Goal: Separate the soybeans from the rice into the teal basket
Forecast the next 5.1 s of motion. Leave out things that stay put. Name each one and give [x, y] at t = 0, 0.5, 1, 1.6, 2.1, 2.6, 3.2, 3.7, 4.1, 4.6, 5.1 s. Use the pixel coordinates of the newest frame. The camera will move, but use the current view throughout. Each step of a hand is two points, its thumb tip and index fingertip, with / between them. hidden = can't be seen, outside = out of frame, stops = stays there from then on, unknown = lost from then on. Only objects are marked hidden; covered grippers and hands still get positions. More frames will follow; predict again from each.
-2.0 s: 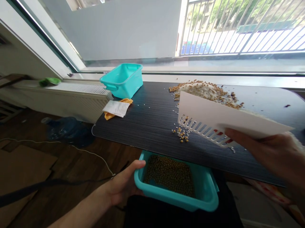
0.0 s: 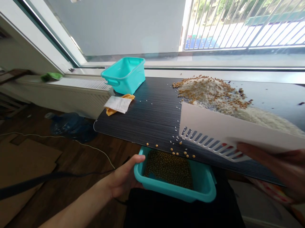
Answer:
white slotted plastic scraper: [226, 134] hidden hidden [182, 143] [234, 135] [221, 118] [210, 102] [213, 109] [215, 114] [221, 115] [217, 116]
teal basket with soybeans: [174, 174] [175, 174] [173, 173] [165, 170] [182, 177] [199, 187] [195, 185] [197, 185] [196, 186] [186, 182] [189, 184]
left hand: [146, 153]/[156, 161] [146, 154]/[157, 161] [143, 154]/[154, 161] [136, 155]/[148, 162] [152, 157]/[163, 164] [166, 159]/[175, 169] [159, 160]/[171, 168] [162, 161]/[172, 172] [161, 160]/[172, 170] [153, 158]/[165, 167] [155, 159]/[168, 167]

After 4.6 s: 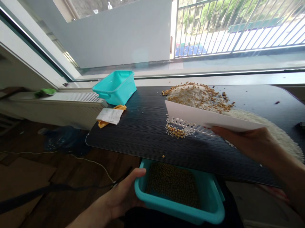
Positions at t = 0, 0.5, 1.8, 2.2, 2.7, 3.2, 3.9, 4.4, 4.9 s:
white slotted plastic scraper: [204, 120] [200, 122] [200, 131] [204, 135] [202, 142] [199, 151] [200, 157] [203, 154] [188, 152]
teal basket with soybeans: [178, 190] [182, 192] [180, 192] [173, 186] [173, 185] [174, 185] [175, 186] [174, 186] [171, 186]
left hand: [145, 168]/[158, 177] [147, 169]/[161, 176] [146, 168]/[158, 178] [141, 166]/[154, 173] [141, 167]/[153, 174] [141, 167]/[153, 173] [141, 166]/[153, 172] [142, 166]/[154, 173] [138, 169]/[152, 174]
right hand: [211, 128]/[210, 123] [207, 133]/[206, 128] [207, 143]/[206, 138] [214, 149]/[211, 142] unknown

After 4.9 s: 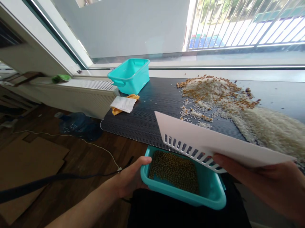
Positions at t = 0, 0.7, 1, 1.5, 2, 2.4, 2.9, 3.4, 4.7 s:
white slotted plastic scraper: [210, 145] [273, 135] [256, 120] [221, 102] [215, 103] [189, 109] [180, 116] [177, 120] hidden
teal basket with soybeans: [182, 177] [195, 185] [198, 186] [197, 186] [199, 186] [187, 179] [174, 171] [169, 172] [199, 188]
left hand: [151, 157]/[163, 164] [163, 158]/[173, 167] [165, 159]/[175, 169] [163, 160]/[174, 171] [164, 160]/[174, 170] [155, 156]/[165, 165] [145, 153]/[157, 161] [139, 153]/[150, 159] [165, 161]/[175, 171]
right hand: [209, 160]/[201, 151] [272, 148]/[276, 158] [254, 133]/[258, 141] [226, 109]/[227, 110] [223, 111]/[224, 114] [199, 115]/[196, 112] [191, 123]/[187, 122] [187, 129]/[182, 128] unknown

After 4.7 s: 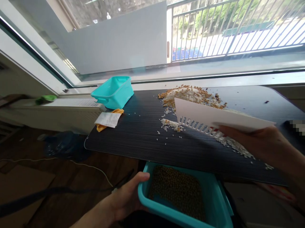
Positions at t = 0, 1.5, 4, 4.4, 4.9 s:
white slotted plastic scraper: hidden [195, 113] hidden [207, 130] [210, 124]
teal basket with soybeans: [183, 196] [183, 192] [175, 192] [176, 192] [179, 195]
left hand: [149, 172]/[161, 181] [148, 173]/[162, 183] [143, 169]/[157, 177] [142, 171]/[155, 179] [152, 171]/[163, 178]

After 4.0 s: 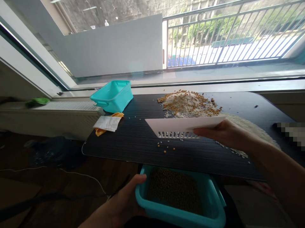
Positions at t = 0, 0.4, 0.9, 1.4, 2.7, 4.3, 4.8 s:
white slotted plastic scraper: hidden [209, 132] [209, 126] [214, 131] [173, 168] [231, 125] [216, 117]
teal basket with soybeans: [179, 196] [180, 196] [183, 199] [191, 201] [164, 193] hidden [196, 198]
left hand: [145, 173]/[159, 181] [145, 176]/[158, 183] [154, 175]/[165, 182] [157, 174]/[169, 184] [131, 179]/[148, 183] unknown

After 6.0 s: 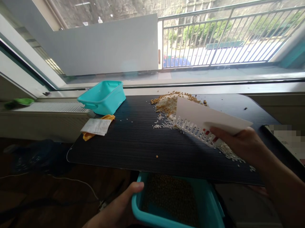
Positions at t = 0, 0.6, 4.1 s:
white slotted plastic scraper: [207, 122] [205, 123] [212, 116]
teal basket with soybeans: [175, 203] [176, 203] [191, 204]
left hand: [142, 180]/[157, 189] [141, 180]/[155, 189] [153, 183]/[165, 184]
right hand: [210, 128]/[211, 132] [208, 129]/[207, 129] [218, 121]/[214, 119]

